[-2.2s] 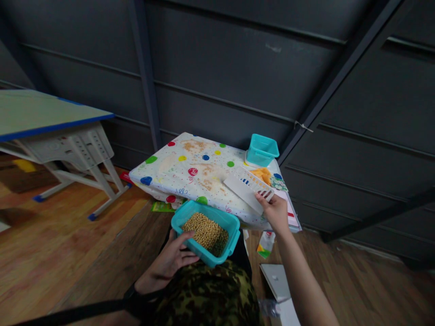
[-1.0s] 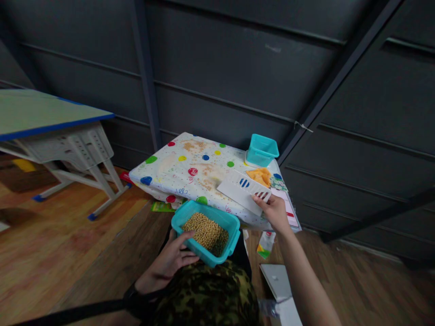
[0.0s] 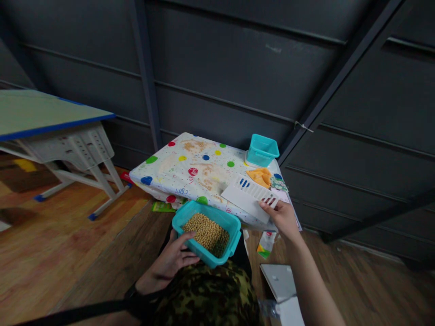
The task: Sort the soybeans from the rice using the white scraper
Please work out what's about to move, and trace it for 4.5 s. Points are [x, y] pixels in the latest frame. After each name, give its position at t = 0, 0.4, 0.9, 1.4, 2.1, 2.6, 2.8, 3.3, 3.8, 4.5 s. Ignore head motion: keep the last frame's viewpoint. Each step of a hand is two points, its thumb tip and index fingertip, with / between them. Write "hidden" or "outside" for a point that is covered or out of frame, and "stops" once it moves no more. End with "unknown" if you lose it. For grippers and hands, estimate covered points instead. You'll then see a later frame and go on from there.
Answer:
white slotted scraper: [249, 197] [250, 201] [250, 201] [248, 203] [245, 196] [244, 197] [247, 192] [244, 194] [240, 195] [240, 196]
right hand: [257, 202]/[258, 205] [259, 206]/[259, 209] [259, 205]/[259, 208] [258, 206]/[258, 209] [254, 201]/[254, 203] [252, 199]/[252, 203] [256, 197]/[256, 201] [252, 196]/[252, 198] stops

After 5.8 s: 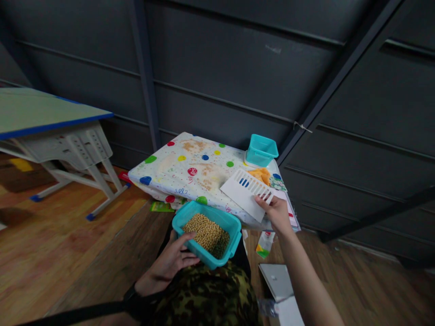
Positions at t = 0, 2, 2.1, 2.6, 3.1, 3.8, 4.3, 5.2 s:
white slotted scraper: [247, 193] [217, 176] [214, 177] [214, 174] [215, 174] [212, 176] [210, 179] [204, 181]
teal tub of soybeans: [207, 235] hidden [191, 228] [190, 228] [190, 228] [191, 227] [190, 227] [185, 221]
right hand: [253, 197]/[254, 202] [223, 179]/[225, 187] [220, 179]/[224, 187] [219, 177]/[220, 183] [221, 176]/[223, 183] [218, 178]/[220, 184] [217, 180]/[217, 185] [211, 183]/[212, 188]

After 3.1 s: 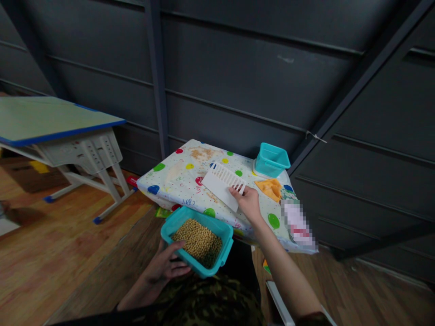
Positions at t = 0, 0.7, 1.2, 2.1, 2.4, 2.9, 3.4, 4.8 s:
white slotted scraper: [224, 185] [221, 187] [219, 190] [213, 192] [212, 194] [212, 202] [257, 189] [223, 182]
teal tub of soybeans: [197, 241] [197, 241] [196, 240] [192, 234] [193, 233] [193, 232] [191, 241] hidden
right hand: [230, 188]/[232, 195] [228, 189]/[229, 196] [226, 192]/[226, 196] [220, 195]/[221, 200] [218, 197]/[220, 200] [221, 206]/[222, 208] [264, 192]/[265, 191] [229, 182]/[231, 182]

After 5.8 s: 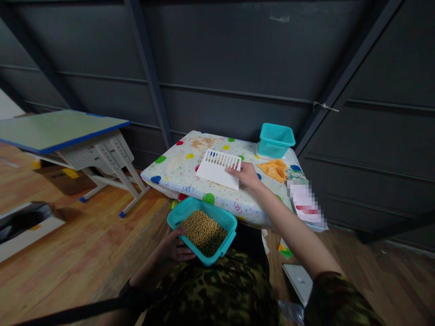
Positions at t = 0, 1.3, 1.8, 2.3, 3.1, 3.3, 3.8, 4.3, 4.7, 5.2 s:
white slotted scraper: [219, 168] [216, 171] [214, 174] [214, 178] [238, 165] [255, 178] [255, 184] [253, 187] stops
teal tub of soybeans: [202, 231] [202, 228] [203, 227] [204, 224] [203, 225] [208, 229] [210, 231] [212, 231] stops
left hand: [189, 229]/[184, 226] [188, 226]/[187, 226] [189, 226]/[187, 225] [190, 222]/[187, 221] [192, 222]/[188, 222] [197, 227]/[190, 226] [200, 230]/[192, 227] unknown
right hand: [226, 170]/[227, 170] [224, 174]/[226, 174] [221, 177]/[224, 177] [221, 181]/[225, 183] [247, 171]/[250, 173] [263, 178]/[266, 180] [263, 185]/[267, 190] [262, 188]/[266, 193] [264, 189]/[267, 192] [264, 192]/[266, 196]

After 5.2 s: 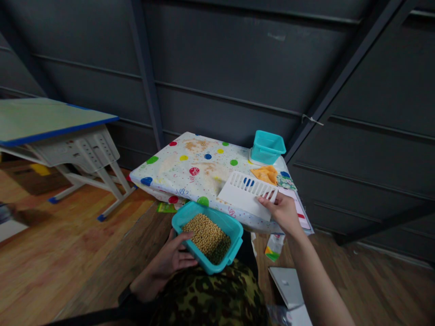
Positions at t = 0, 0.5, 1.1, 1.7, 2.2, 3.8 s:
white slotted scraper: [247, 195] [245, 196] [252, 187] [232, 181] [242, 169] [235, 172]
right hand: [257, 197]/[259, 201] [255, 199]/[256, 202] [260, 191]/[261, 192] [240, 182]/[243, 185] [247, 170]/[251, 172] [241, 174]/[245, 175]

